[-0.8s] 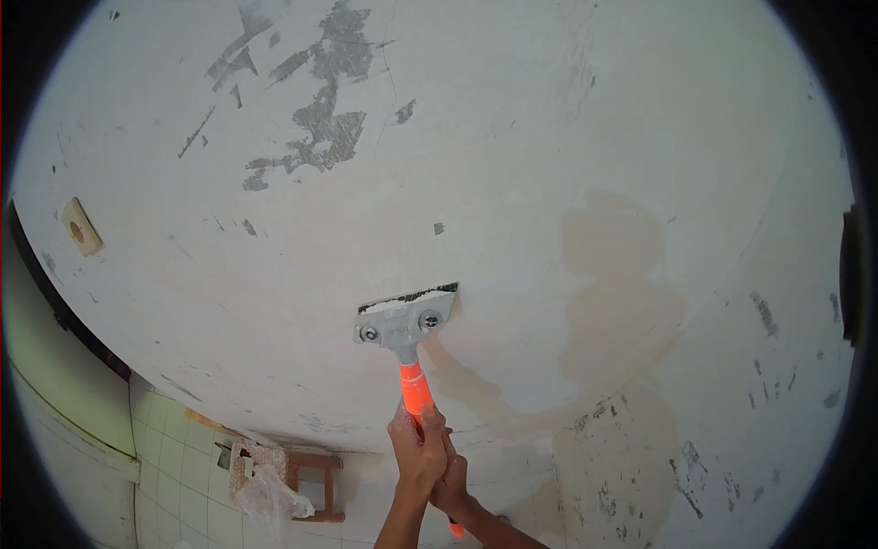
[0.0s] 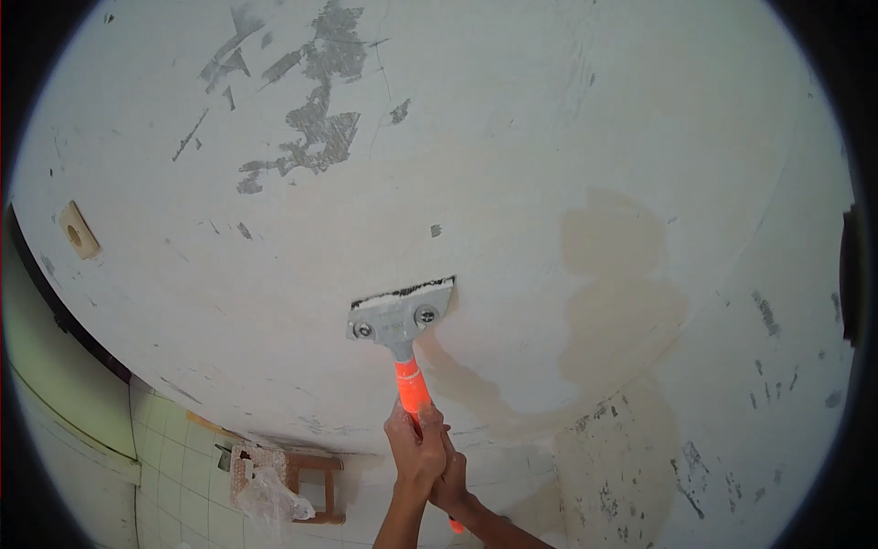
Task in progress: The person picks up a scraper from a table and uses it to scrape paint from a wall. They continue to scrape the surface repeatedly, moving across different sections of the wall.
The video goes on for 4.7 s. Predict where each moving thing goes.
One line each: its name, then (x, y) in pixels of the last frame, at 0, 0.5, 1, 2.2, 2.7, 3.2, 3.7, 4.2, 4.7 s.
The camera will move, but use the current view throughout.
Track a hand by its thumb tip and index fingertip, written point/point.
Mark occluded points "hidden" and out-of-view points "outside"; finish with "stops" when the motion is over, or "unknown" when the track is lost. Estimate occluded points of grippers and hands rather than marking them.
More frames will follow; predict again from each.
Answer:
paint scraper with orange handle: (405, 360) (401, 356) (417, 368) (494, 339) (518, 332) (518, 329) (518, 296) (529, 291) (518, 310)
left hand: (427, 400)/(431, 405) (424, 395)/(431, 402) (437, 407)/(443, 414) (527, 379)/(523, 386) (549, 376)/(540, 380) (554, 368)/(545, 379) (552, 347)/(547, 357) (559, 344)/(548, 349) (551, 354)/(543, 369)
right hand: (412, 458)/(433, 417) (413, 453)/(434, 411) (429, 459)/(444, 423) (503, 431)/(512, 396) (517, 429)/(530, 391) (522, 427)/(532, 386) (515, 417)/(522, 379) (515, 420)/(525, 383) (514, 425)/(528, 380)

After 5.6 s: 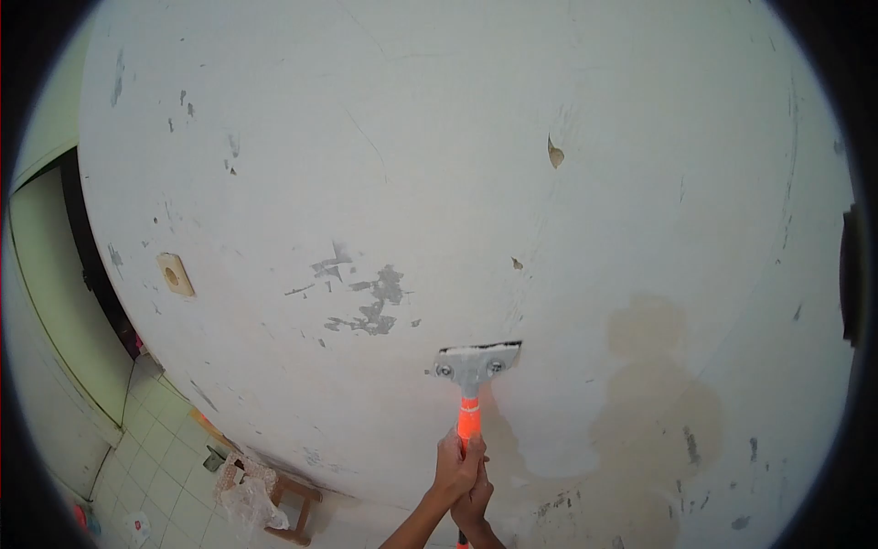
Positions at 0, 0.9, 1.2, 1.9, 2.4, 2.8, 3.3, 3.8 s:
paint scraper with orange handle: (471, 398) (468, 402) (469, 385) (479, 405) (478, 392) (468, 381) (492, 390) (490, 403)
left hand: (478, 435)/(478, 442) (478, 438)/(483, 449) (479, 426)/(488, 439) (494, 439)/(502, 453) (493, 430)/(514, 440) (484, 417)/(504, 432) (507, 428)/(519, 442) (501, 435)/(510, 448)
right hand: (456, 473)/(474, 449) (467, 476)/(483, 449) (473, 468)/(487, 442) (496, 479)/(507, 452) (516, 470)/(521, 445) (507, 461)/(510, 438) (513, 469)/(520, 445) (500, 478)/(509, 453)

